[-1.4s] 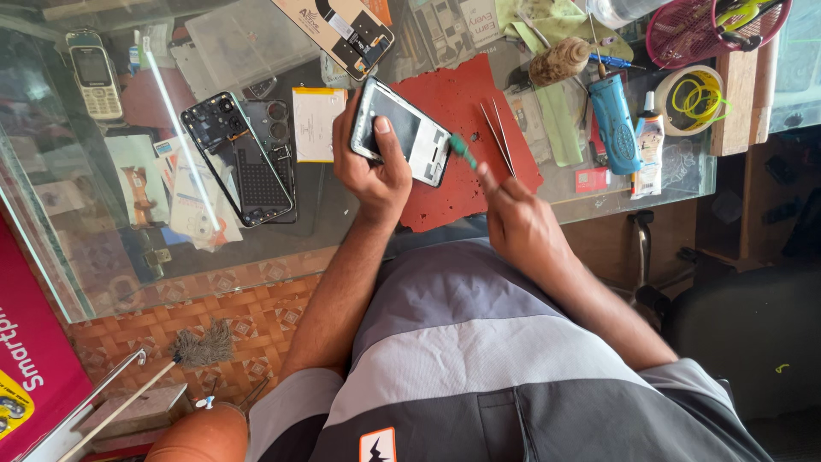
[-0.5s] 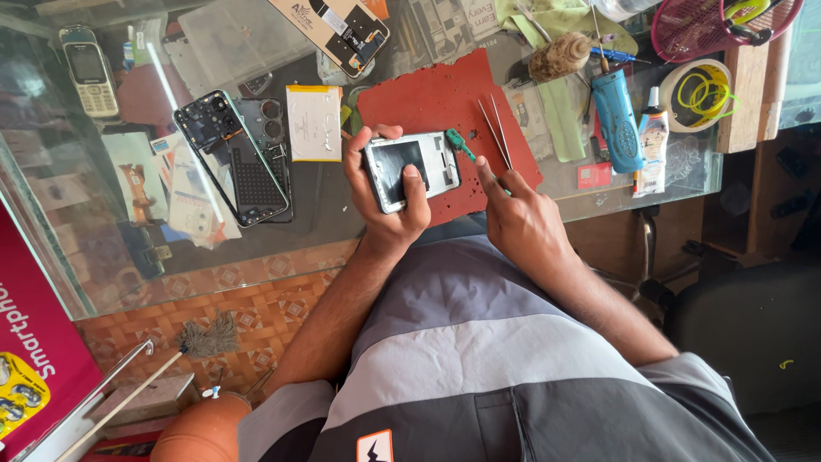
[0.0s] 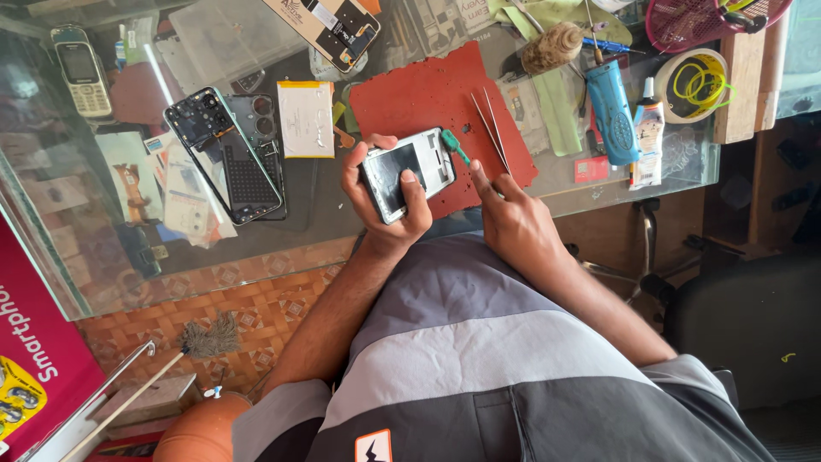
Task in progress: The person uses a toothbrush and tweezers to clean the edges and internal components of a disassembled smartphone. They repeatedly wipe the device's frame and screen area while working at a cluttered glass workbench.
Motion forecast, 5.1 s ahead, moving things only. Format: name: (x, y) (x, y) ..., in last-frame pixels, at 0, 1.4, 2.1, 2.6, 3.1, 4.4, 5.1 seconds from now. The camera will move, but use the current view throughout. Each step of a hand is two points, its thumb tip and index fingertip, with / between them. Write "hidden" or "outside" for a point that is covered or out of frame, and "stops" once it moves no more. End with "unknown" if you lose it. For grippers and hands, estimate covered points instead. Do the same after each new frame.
smartphone mid-frame: (408, 173) (415, 167) (416, 163) (415, 163) (413, 162) (405, 119) (407, 123)
green toothbrush: (478, 172) (422, 128) (464, 104) (443, 117) (444, 117) (501, 185) (470, 221)
left hand: (408, 174)/(362, 144) (406, 126)/(392, 102) (414, 120)/(398, 97) (413, 113)/(413, 115) (411, 112)/(416, 103) (381, 91)/(374, 83) (383, 102)/(375, 97)
right hand: (487, 207)/(474, 167) (456, 162)/(430, 123) (484, 136)/(466, 95) (470, 148)/(445, 109) (467, 151)/(444, 111) (511, 214)/(501, 172) (490, 241)/(471, 205)

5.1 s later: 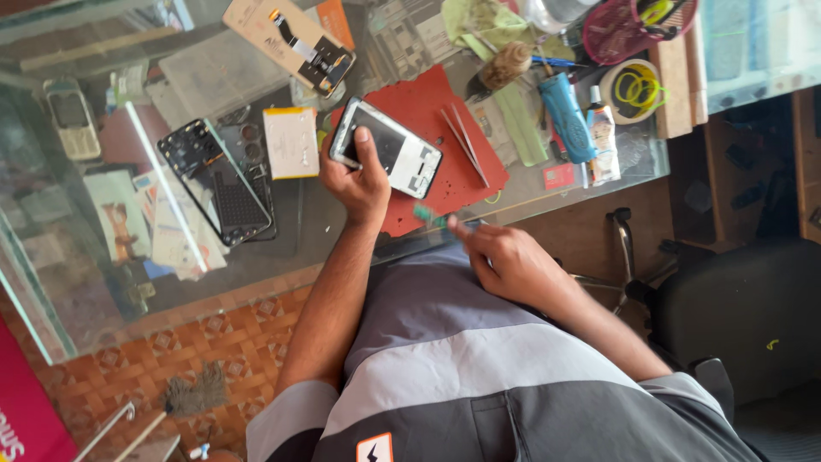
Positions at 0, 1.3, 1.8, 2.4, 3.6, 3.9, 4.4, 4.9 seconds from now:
smartphone mid-frame: (386, 148) (384, 162) (397, 177) (404, 168) (411, 150) (410, 146) (401, 141) (400, 146)
green toothbrush: (452, 226) hidden (493, 133) stops
metal tweezers: (466, 145) (466, 145) (454, 129) (424, 120) hidden hidden hidden hidden
left hand: (362, 130)/(355, 126) (365, 185)/(340, 165) (398, 178)/(372, 155) (403, 167)/(362, 121) (410, 147)/(375, 98) (408, 141)/(371, 93) (400, 139)/(354, 71) (399, 141)/(355, 78)
right hand: (474, 251)/(452, 219) (500, 136)/(512, 112) (460, 140)/(466, 135) (429, 130)/(409, 110) (433, 123)/(422, 118) (432, 121)/(416, 114) (432, 120)/(419, 116) (436, 136)/(426, 135)

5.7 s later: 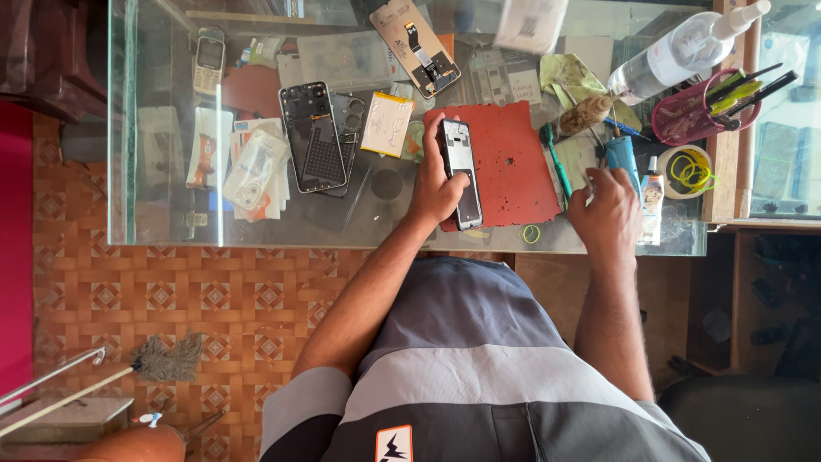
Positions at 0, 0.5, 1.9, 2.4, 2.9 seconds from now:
small grimy needle-tip bottle: (584, 115) (587, 112) (519, 169) (527, 223) (529, 265)
right hand: (587, 187)/(588, 171) (566, 123)/(607, 94) (509, 188)/(523, 166) (517, 242)/(528, 220) (517, 283)/(528, 259)

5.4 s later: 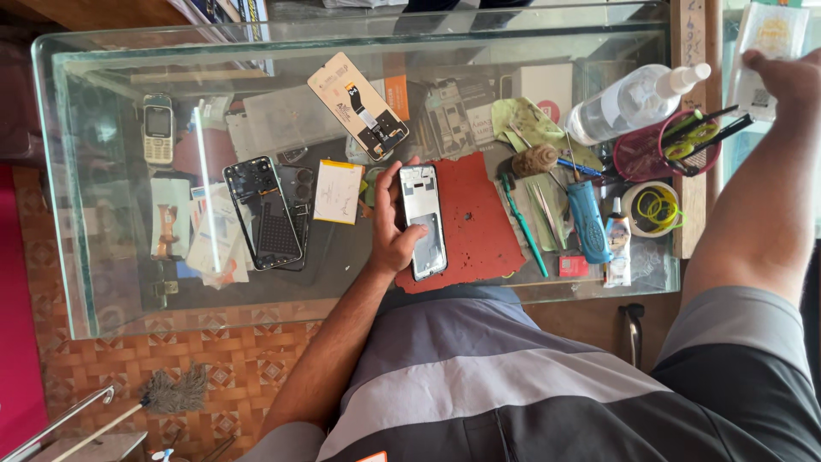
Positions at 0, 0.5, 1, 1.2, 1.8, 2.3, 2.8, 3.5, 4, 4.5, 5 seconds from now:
smartphone mid-frame: (423, 221) (425, 218) (432, 213) (437, 210) (439, 203) (435, 215) stops
metal tweezers: (545, 212) (545, 212) (545, 212) (545, 212) (545, 212) (545, 212) (456, 182) (458, 186) (458, 185) (448, 174) (448, 190)
white flat package with yellow logo and QR code: (767, 60) (695, 87) (597, 124) (547, 142) (276, 185) (274, 192) stops
left hand: (419, 227)/(399, 162) (423, 223)/(402, 157) (429, 219)/(409, 153) (437, 215)/(417, 153) (452, 201)/(411, 141) (432, 218)/(417, 155) (429, 220)/(413, 157) (431, 220)/(417, 158) (431, 223)/(417, 160) (430, 219)/(417, 157) (435, 210)/(420, 154)

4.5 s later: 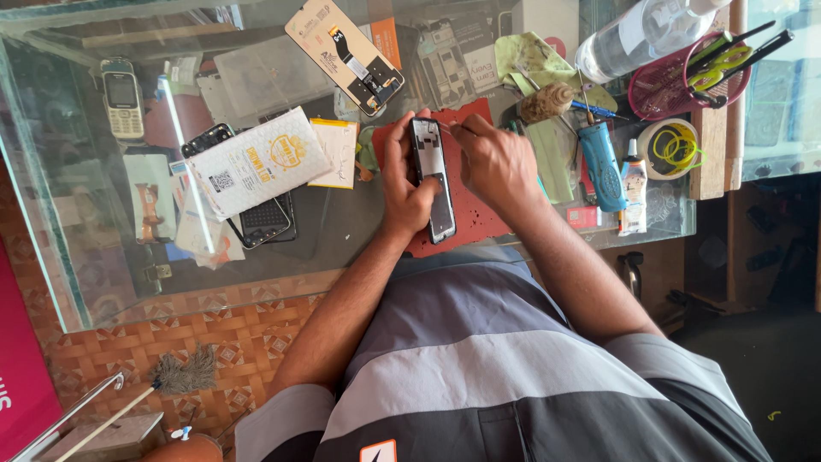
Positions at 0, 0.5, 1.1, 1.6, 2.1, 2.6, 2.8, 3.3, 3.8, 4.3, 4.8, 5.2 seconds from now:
smartphone mid-frame: (432, 180) (435, 178) (436, 173) (437, 172) (422, 170) stops
metal tweezers: (450, 126) (451, 145) (456, 176) (463, 219) hidden hidden hidden hidden (498, 183) (510, 190) (497, 232) (497, 234)
left hand: (429, 180)/(411, 113) (433, 170)/(414, 110) (434, 169)/(416, 106) (433, 168)/(416, 103) (420, 172)/(394, 104) (410, 176)/(380, 106) (411, 176)/(381, 106) (412, 174)/(382, 105) (415, 167)/(376, 107) (414, 167)/(380, 99) stops
right hand: (467, 149)/(451, 129) (472, 160)/(459, 151) (473, 188)/(458, 175) (481, 232)/(466, 218) (504, 222)/(494, 199) (486, 173)/(475, 128) (487, 178)/(476, 130) (500, 179)/(482, 139) (504, 196)/(505, 190) (495, 194)/(496, 182) (488, 229)/(492, 228) (483, 233)/(490, 231)

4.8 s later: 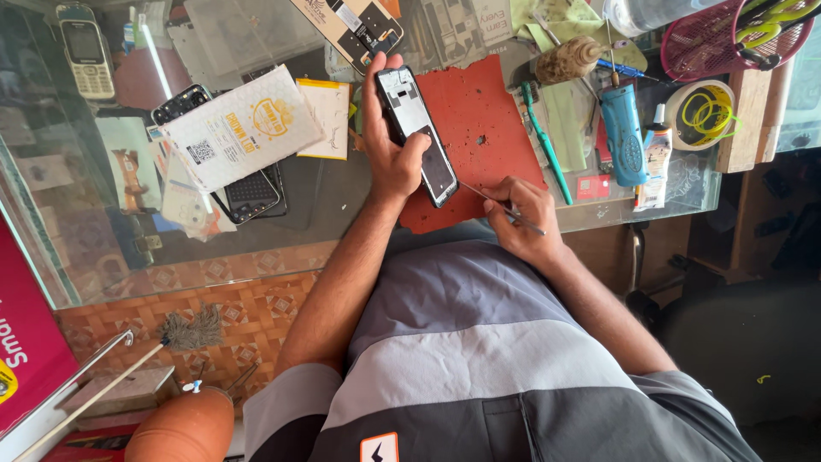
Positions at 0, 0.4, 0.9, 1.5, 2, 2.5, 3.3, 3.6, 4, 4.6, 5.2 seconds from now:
metal tweezers: (503, 208) (503, 212) (488, 209) (478, 181) (471, 159) (477, 161) (489, 128) (485, 88) (485, 74) stops
left hand: (414, 136)/(379, 57) (413, 136)/(381, 58) (414, 137)/(384, 60) (414, 137)/(383, 60) (414, 135)/(384, 59) (416, 134)/(386, 59) (423, 137)/(398, 60) stops
right hand: (492, 199)/(497, 198) (486, 203)/(494, 201) (469, 193)/(477, 192) (455, 164)/(461, 160) (456, 145)/(466, 142) (457, 145)/(457, 132) (466, 117)/(462, 102) (463, 87)/(455, 76) (463, 72)/(462, 63) (456, 71)/(460, 63) (453, 72)/(455, 68)

